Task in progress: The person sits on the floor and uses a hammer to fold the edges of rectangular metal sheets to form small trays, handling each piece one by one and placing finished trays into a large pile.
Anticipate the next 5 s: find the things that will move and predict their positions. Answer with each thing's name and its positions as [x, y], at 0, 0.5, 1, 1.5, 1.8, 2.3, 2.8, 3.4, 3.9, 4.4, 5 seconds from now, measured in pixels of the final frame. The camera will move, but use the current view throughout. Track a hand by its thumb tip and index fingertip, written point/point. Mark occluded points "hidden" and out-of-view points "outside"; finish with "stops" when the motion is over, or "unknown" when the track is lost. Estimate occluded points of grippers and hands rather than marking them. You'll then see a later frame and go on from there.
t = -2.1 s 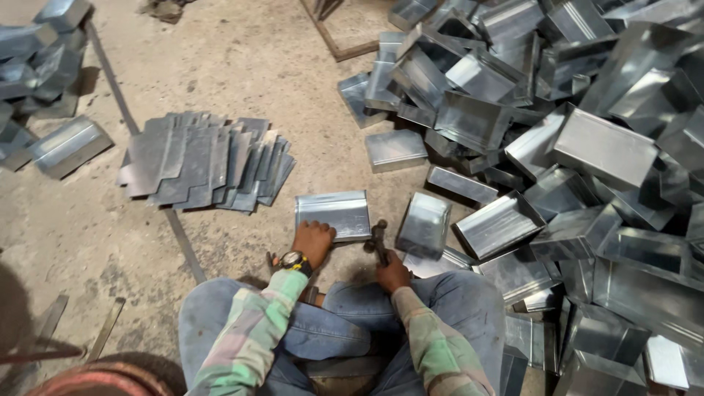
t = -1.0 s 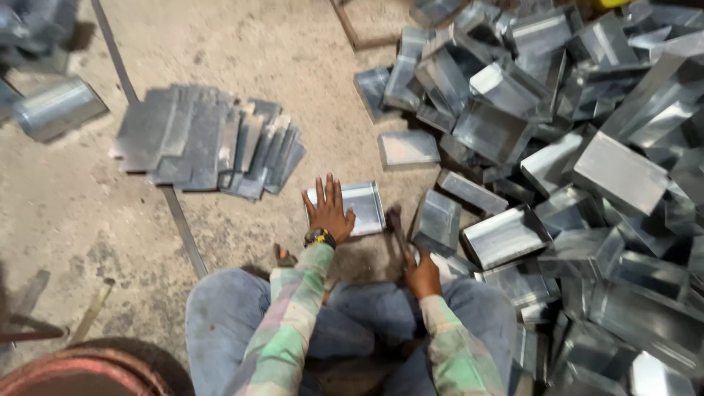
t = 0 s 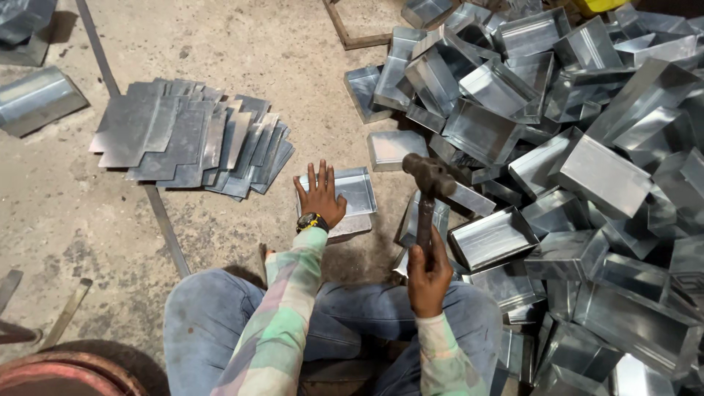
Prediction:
ball-peen hammer: [426, 209] [407, 219] [392, 229] [403, 215] [422, 220] [403, 215] [393, 219] [492, 233] [412, 216] [397, 222] [433, 224]
folded sheet-metal tray: [338, 195] [340, 191] [330, 199] [340, 215] [334, 196] [332, 207] [333, 221] [331, 210] [333, 211] [331, 213] [338, 223]
left hand: [341, 199]/[329, 167] [340, 195]/[328, 163] [333, 198]/[321, 174] [343, 227]/[333, 201] [342, 208]/[322, 170] [343, 220]/[322, 179] [326, 212]/[325, 194] [342, 219]/[336, 198] [341, 219]/[337, 201] [339, 215]/[334, 197] [344, 210]/[323, 202]
right hand: [414, 248]/[428, 227] [405, 255]/[414, 238] [393, 250]/[400, 238] [404, 246]/[409, 232] [409, 256]/[420, 235] [401, 255]/[409, 238] [393, 246]/[399, 233] [459, 267]/[464, 238] [414, 254]/[414, 238] [403, 251]/[406, 237] [420, 260]/[424, 237]

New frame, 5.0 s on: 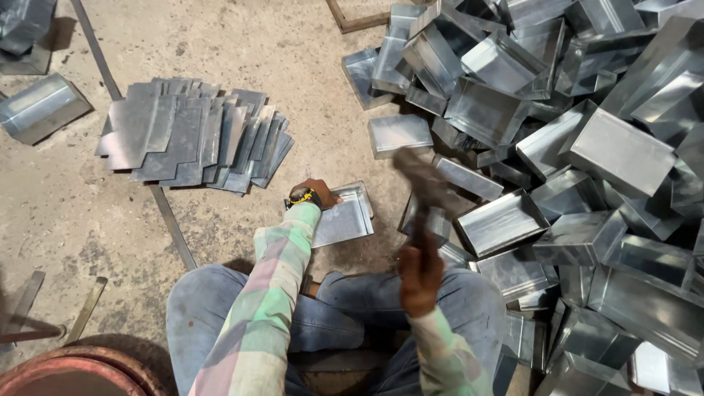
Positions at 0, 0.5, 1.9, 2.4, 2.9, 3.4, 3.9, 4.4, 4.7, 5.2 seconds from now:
ball-peen hammer: [424, 211] [410, 203] [402, 211] [355, 202] [335, 218] [350, 209] [390, 202] [410, 199] [436, 199] [403, 198]
folded sheet-metal tray: [336, 216] [327, 203] [329, 208] [327, 208] [328, 207] [325, 209] [323, 204] [306, 212] stops
left hand: [341, 202]/[320, 195] [335, 199]/[328, 179] [313, 219]/[296, 195] [316, 217]/[299, 196] [317, 217]/[299, 195] [317, 219]/[296, 196] [297, 201]/[293, 202] [350, 199]/[337, 177] [353, 206]/[339, 184] [344, 202]/[337, 185]
right hand: [410, 248]/[415, 225] [409, 240]/[408, 225] [375, 243]/[371, 235] [338, 241]/[339, 234] [342, 257]/[349, 238] [349, 250]/[357, 231] [388, 235]/[390, 231] [413, 232]/[410, 226] [419, 238]/[424, 220] [405, 234]/[412, 216]

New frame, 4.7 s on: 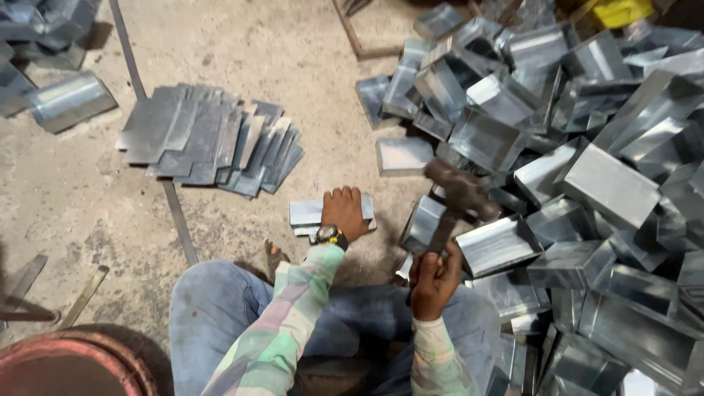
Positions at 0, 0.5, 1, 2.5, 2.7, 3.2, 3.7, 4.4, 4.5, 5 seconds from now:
ball-peen hammer: [449, 220] [415, 218] [402, 221] [388, 226] [414, 215] [420, 244] [423, 238] [386, 240] [384, 239] [385, 232]
folded sheet-metal tray: [331, 213] [329, 215] [330, 213] [340, 210] [342, 211] [337, 222] [105, 96] [66, 64] stops
left hand: [365, 221]/[354, 200] [356, 217]/[351, 200] [349, 218]/[347, 193] [344, 201]/[346, 195] [346, 201]/[347, 195] [334, 212]/[326, 193] [156, 109]/[120, 132] [447, 290]/[455, 292] [445, 293]/[455, 291] [422, 246]/[427, 246]
right hand: [430, 255]/[435, 239] [414, 252]/[422, 236] [404, 255]/[409, 242] [398, 256]/[407, 226] [414, 260]/[423, 232] [420, 266]/[426, 249] [422, 262]/[427, 247] [395, 280]/[399, 270] [394, 279]/[398, 272] [388, 281]/[387, 274]

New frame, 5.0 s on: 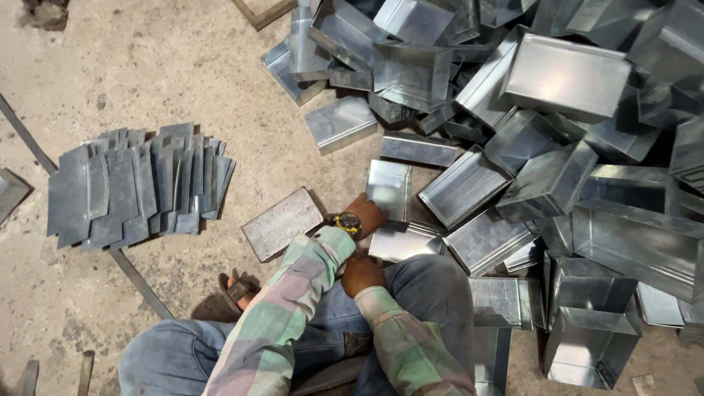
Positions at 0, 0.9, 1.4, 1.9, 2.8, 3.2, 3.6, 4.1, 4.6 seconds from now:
ball-peen hammer: [333, 222] [343, 241] [346, 223] [320, 231] [315, 210] [360, 216] [350, 205] [324, 219] [331, 209]
folded sheet-metal tray: [388, 192] [283, 233] [277, 219] [271, 209] [277, 232] [294, 232] [280, 227] [272, 210] [280, 233]
left hand: [376, 223]/[382, 219] [320, 220]/[302, 212] [283, 219]/[254, 194] [278, 207]/[249, 183] [286, 244]/[254, 210] [271, 221]/[260, 214] [297, 230]/[271, 201] [290, 214]/[257, 183] [303, 239]/[266, 204]
right hand: [351, 272]/[351, 263] [352, 261]/[358, 245] [357, 252]/[362, 236] [331, 265]/[340, 238] [327, 247]/[332, 219] [360, 244]/[370, 222] [352, 241]/[362, 217] [337, 256]/[343, 227] [335, 255]/[339, 222]

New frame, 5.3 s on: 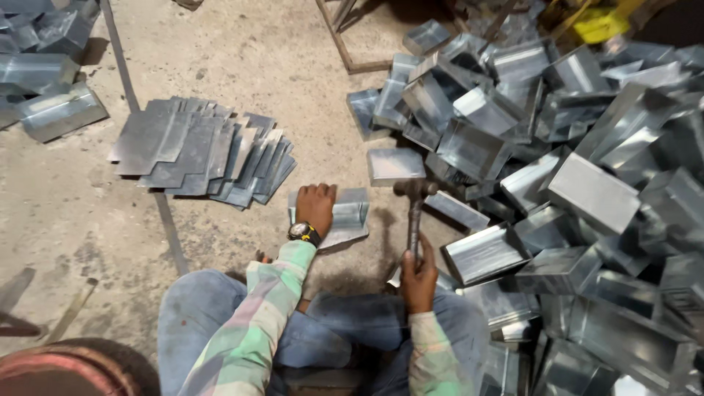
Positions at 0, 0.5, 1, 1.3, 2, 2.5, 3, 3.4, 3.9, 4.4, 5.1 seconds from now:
ball-peen hammer: [415, 217] [379, 217] [418, 228] [353, 228] [404, 215] [382, 226] [380, 223] [379, 226] [376, 228] [385, 225] [400, 231]
folded sheet-metal tray: [329, 210] [327, 212] [336, 219] [342, 219] [323, 225] [322, 219] [325, 219] [328, 217] [311, 226] [316, 226] [317, 247]
left hand: [326, 200]/[330, 193] [331, 218]/[329, 198] [304, 227]/[285, 205] [322, 234]/[308, 210] [317, 210]/[319, 197] [312, 208]/[315, 192] [305, 222]/[302, 205] [309, 217]/[306, 202] [322, 225]/[323, 212] [328, 228]/[326, 211] [310, 222]/[298, 227]
right hand: [404, 250]/[416, 231] [387, 251]/[393, 228] [405, 268]/[415, 241] [364, 262]/[370, 240] [397, 265]/[413, 236] [387, 265]/[393, 237] [383, 265]/[391, 237] [382, 267]/[390, 238] [379, 260]/[387, 235] [386, 262]/[396, 236] [401, 259]/[405, 243]

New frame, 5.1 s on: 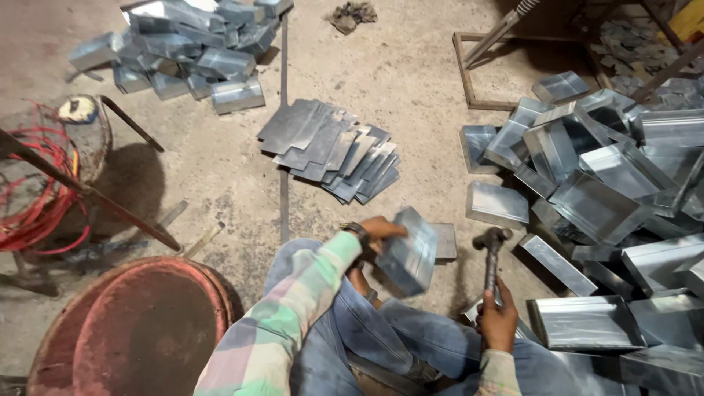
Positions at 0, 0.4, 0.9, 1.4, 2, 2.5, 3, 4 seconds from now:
ball-peen hammer: [492, 264] [503, 279] [461, 285] [448, 280] [451, 270] [449, 287] [485, 261] [496, 242]
folded sheet-metal tray: [407, 251] [259, 1] [291, 49] stops
folded sheet-metal tray: [484, 317] [484, 317] [484, 317] [484, 317] [534, 312] [483, 241] [436, 233] [433, 230]
left hand: [402, 230]/[389, 232] [274, 88]/[292, 102] [390, 228]/[383, 223] [406, 225]/[398, 214] [484, 293]/[480, 286] [433, 232]/[428, 228] [423, 229]/[415, 202] [428, 252]/[422, 213]
right hand: [485, 292]/[494, 278] [491, 298]/[501, 289] [456, 308]/[464, 299] [440, 303]/[448, 294] [431, 302]/[442, 298] [440, 304]/[450, 304] [474, 293]/[486, 281] [478, 275]/[498, 258]

